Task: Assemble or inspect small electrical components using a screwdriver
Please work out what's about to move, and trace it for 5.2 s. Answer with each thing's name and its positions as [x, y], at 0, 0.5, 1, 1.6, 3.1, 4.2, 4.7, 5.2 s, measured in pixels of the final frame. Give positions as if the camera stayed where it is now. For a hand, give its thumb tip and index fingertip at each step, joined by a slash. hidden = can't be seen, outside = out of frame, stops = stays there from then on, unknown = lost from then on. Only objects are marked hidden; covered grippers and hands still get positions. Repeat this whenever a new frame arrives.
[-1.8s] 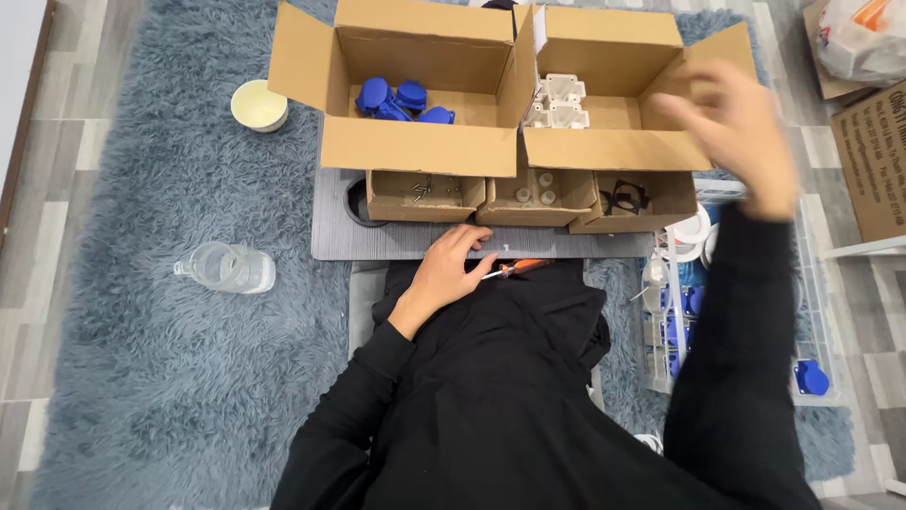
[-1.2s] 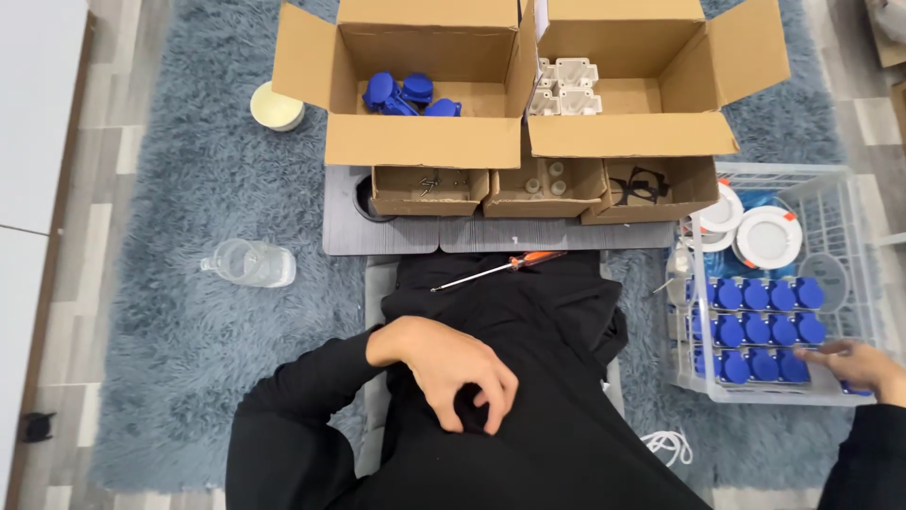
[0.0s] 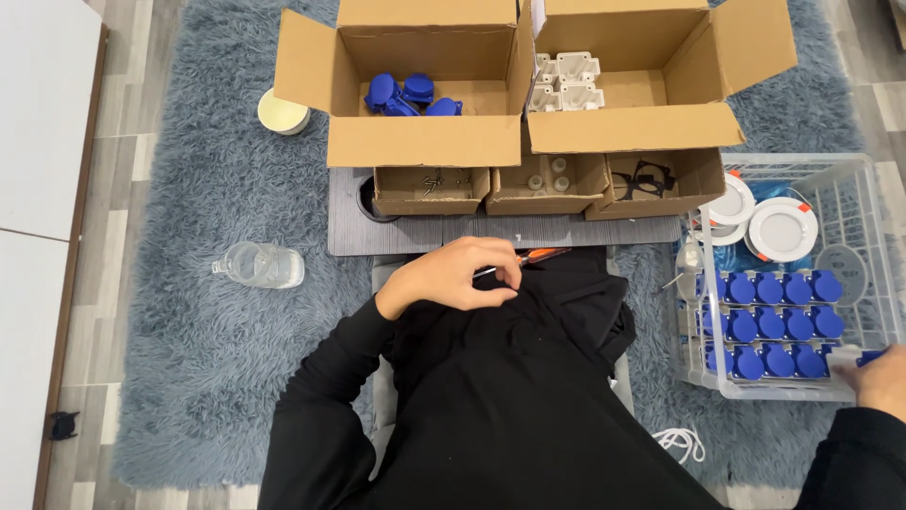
white socket with blue cap: [855, 361] [849, 294] [524, 247] [496, 234] stops
small translucent white plug: hidden hidden [526, 229] hidden hidden [498, 220] stops
left hand: [506, 296]/[508, 290] [512, 269]/[519, 263] [516, 268]/[521, 223] [487, 233]/[495, 217] [487, 234]/[499, 219] [496, 232]/[491, 223] [488, 234]/[499, 218] [502, 234]/[485, 223]
right hand: [833, 365]/[880, 353] [830, 299]/[878, 283] [522, 270]/[536, 230] [494, 251]/[502, 215] stops

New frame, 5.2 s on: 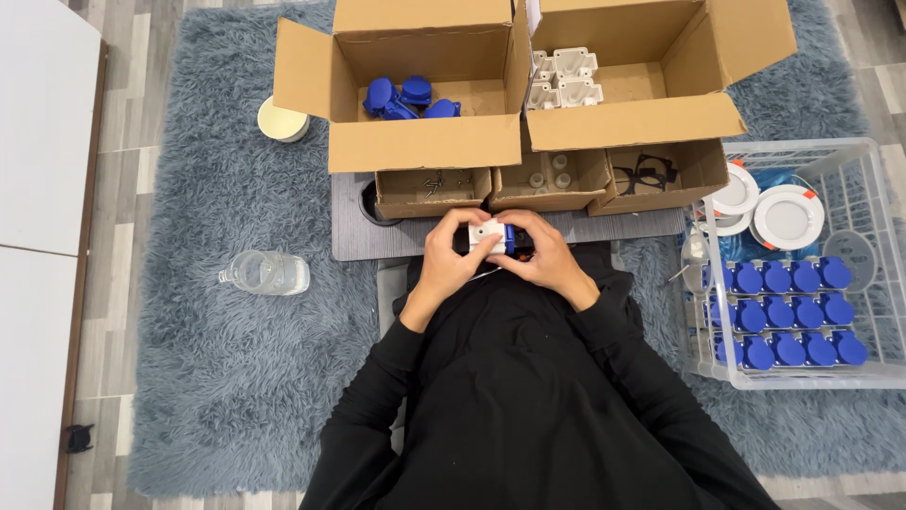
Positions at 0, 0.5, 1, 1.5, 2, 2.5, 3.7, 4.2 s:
orange-handled screwdriver: [488, 273] [488, 273] [488, 273] [488, 273] [488, 273] [488, 273] [515, 266] [521, 287]
left hand: [498, 238]/[481, 227] [497, 236]/[477, 230] [490, 237]/[487, 228] [495, 238]/[489, 219] [504, 233]/[500, 215] [547, 180]/[535, 181] [507, 255]/[507, 235] [506, 255]/[505, 237]
right hand: [491, 255]/[498, 220] [490, 256]/[498, 221] [490, 257]/[498, 221] [492, 256]/[499, 220] [491, 255]/[501, 220] [488, 256]/[504, 222] [533, 268]/[527, 258] [535, 290]/[534, 276]

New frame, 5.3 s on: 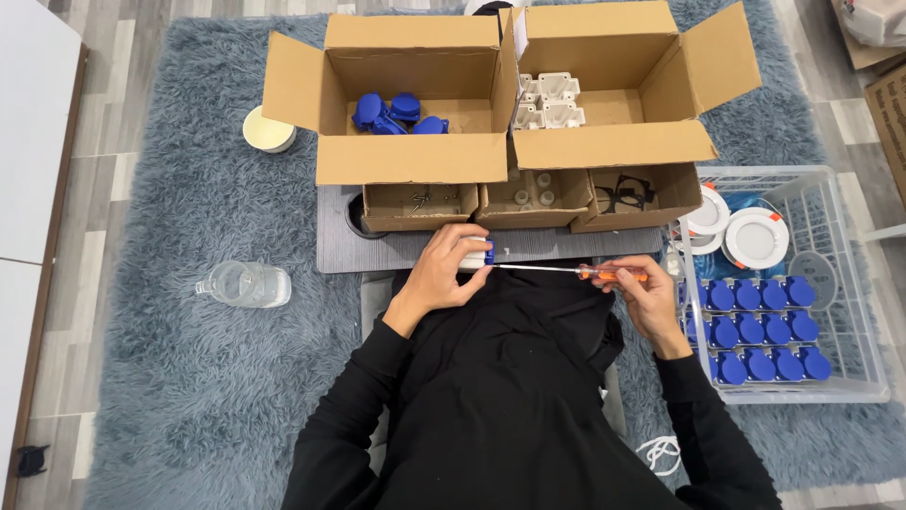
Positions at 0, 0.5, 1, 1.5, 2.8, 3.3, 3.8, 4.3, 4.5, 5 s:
right hand: [623, 270]/[617, 260] [618, 268]/[612, 259] [603, 281]/[602, 271] [602, 278]/[601, 262] [603, 266]/[604, 247] [607, 257]/[596, 250] [608, 254]/[592, 255] [608, 257]/[595, 256] [605, 266]/[603, 251] [604, 266]/[603, 251]

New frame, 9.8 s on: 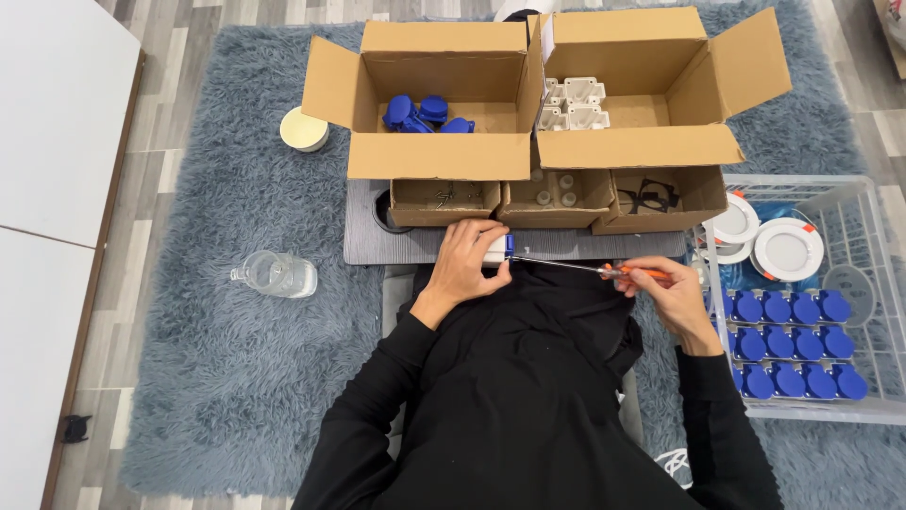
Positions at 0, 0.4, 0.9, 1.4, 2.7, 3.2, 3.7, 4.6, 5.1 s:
small metal screw: hidden [516, 256] [524, 257] [446, 197] hidden hidden hidden hidden hidden
left hand: [508, 261]/[507, 227] [510, 256]/[516, 235] [519, 254]/[524, 245] [456, 196]/[448, 180] [510, 275]/[505, 255] [507, 262]/[504, 256] [507, 258]/[504, 253] stops
right hand: [631, 271]/[626, 261] [635, 274]/[636, 263] [640, 274]/[640, 264] [649, 271]/[648, 261] [644, 267]/[634, 257] [638, 269]/[629, 260] [621, 281]/[620, 263] stops

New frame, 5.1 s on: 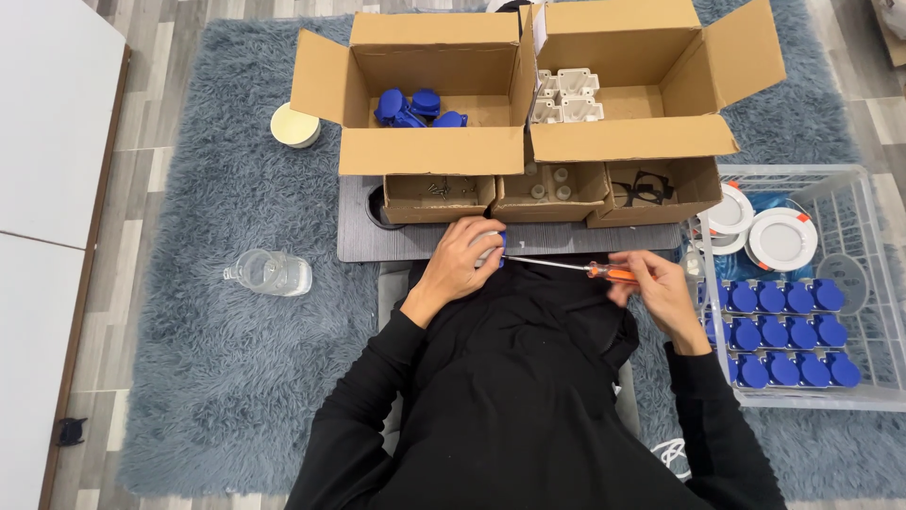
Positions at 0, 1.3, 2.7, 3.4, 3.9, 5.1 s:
right hand: [632, 255]/[612, 253] [620, 271]/[624, 252] [630, 258]/[617, 256] [626, 266]/[622, 255] [622, 268]/[620, 253] [639, 268]/[636, 262]

